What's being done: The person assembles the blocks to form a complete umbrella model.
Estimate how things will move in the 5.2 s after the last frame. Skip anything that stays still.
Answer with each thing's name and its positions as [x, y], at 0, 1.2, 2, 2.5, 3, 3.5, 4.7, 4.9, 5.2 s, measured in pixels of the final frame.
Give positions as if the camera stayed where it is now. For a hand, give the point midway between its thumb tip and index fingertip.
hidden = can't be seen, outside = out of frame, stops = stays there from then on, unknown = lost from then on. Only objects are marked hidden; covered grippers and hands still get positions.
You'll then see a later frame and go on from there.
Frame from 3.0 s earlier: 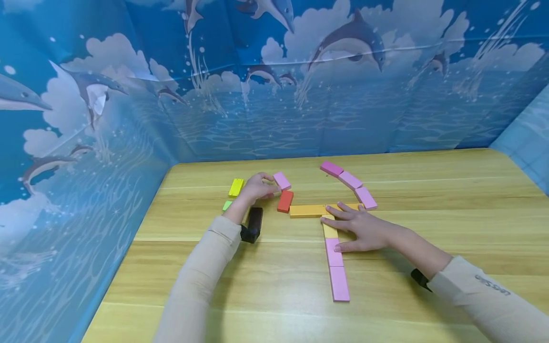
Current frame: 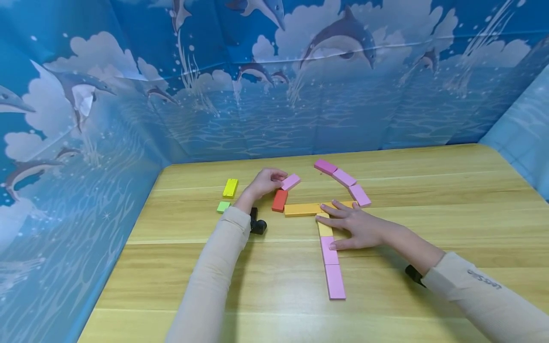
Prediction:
bright yellow block: [230, 188] [230, 188] [230, 188] [230, 187] [232, 186] [235, 186] [249, 179] [254, 177] [261, 173]
left hand: [294, 179] [277, 175] [238, 179] [237, 186] [241, 188] [244, 188] [256, 179] [260, 177] [268, 173]

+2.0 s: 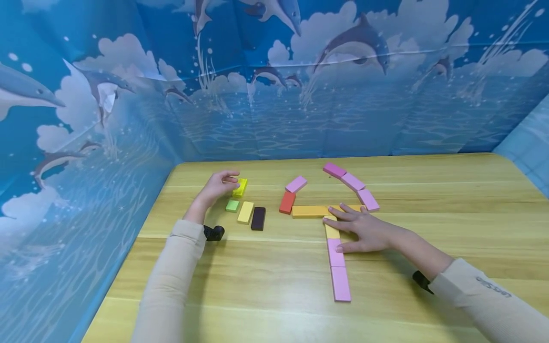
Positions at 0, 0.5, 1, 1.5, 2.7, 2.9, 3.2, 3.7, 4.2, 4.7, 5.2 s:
bright yellow block: [240, 187] [240, 187] [242, 185] [245, 185] [260, 179] [264, 177] [271, 174] [289, 170] [302, 171] [310, 170] [317, 174]
left hand: [248, 179] [247, 186] [250, 188] [253, 188] [266, 180] [270, 178] [277, 175] [294, 170] [308, 170] [314, 168] [320, 168]

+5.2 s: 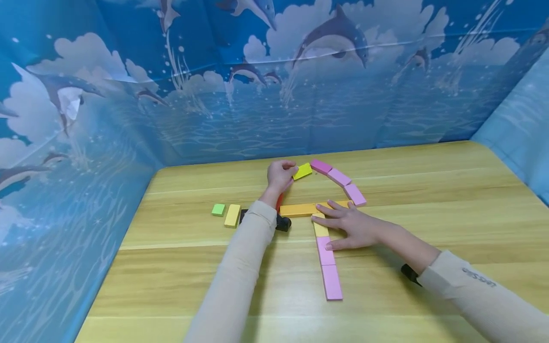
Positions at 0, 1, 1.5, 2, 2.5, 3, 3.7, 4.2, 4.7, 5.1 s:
left hand: [305, 165] [308, 172] [306, 167] [281, 161] [233, 170] [224, 191] [235, 206] [244, 213] [245, 215] [244, 217]

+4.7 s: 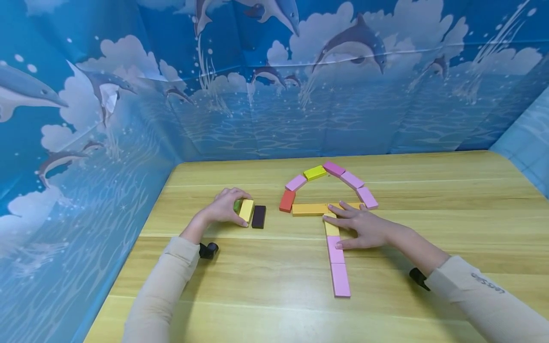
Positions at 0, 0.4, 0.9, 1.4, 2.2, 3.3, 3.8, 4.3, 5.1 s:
pale yellow block: [246, 211] [244, 212] [242, 214] [246, 226] [294, 271] [315, 297] [326, 303] stops
left hand: [259, 212] [258, 213] [255, 210] [258, 219] [303, 266] [318, 291] [329, 298] [329, 296] [290, 228]

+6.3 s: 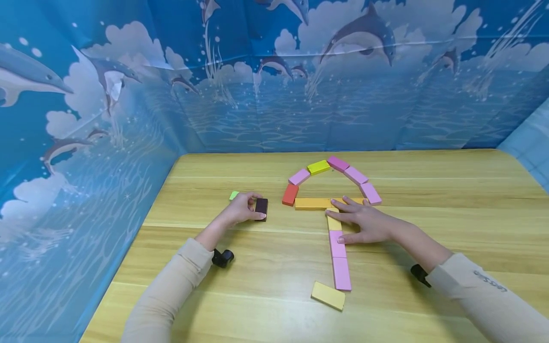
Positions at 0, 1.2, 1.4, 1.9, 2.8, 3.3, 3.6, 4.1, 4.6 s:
dark brown block: [261, 210] [277, 234] [284, 242] [298, 262] [305, 275] stops
left hand: [272, 207] [289, 228] [295, 237] [309, 256] [317, 269] [317, 269] [303, 247] [257, 200] [243, 192]

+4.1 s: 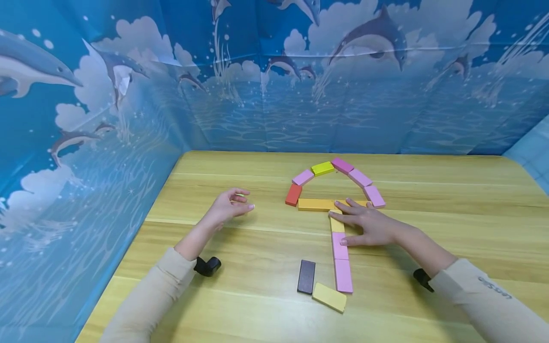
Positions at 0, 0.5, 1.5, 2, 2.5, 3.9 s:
small green square block: [239, 195] [239, 195] [241, 195] [248, 198] [270, 208] [310, 251]
left hand: [260, 200] [246, 191] [250, 195] [256, 195] [278, 207] [318, 251]

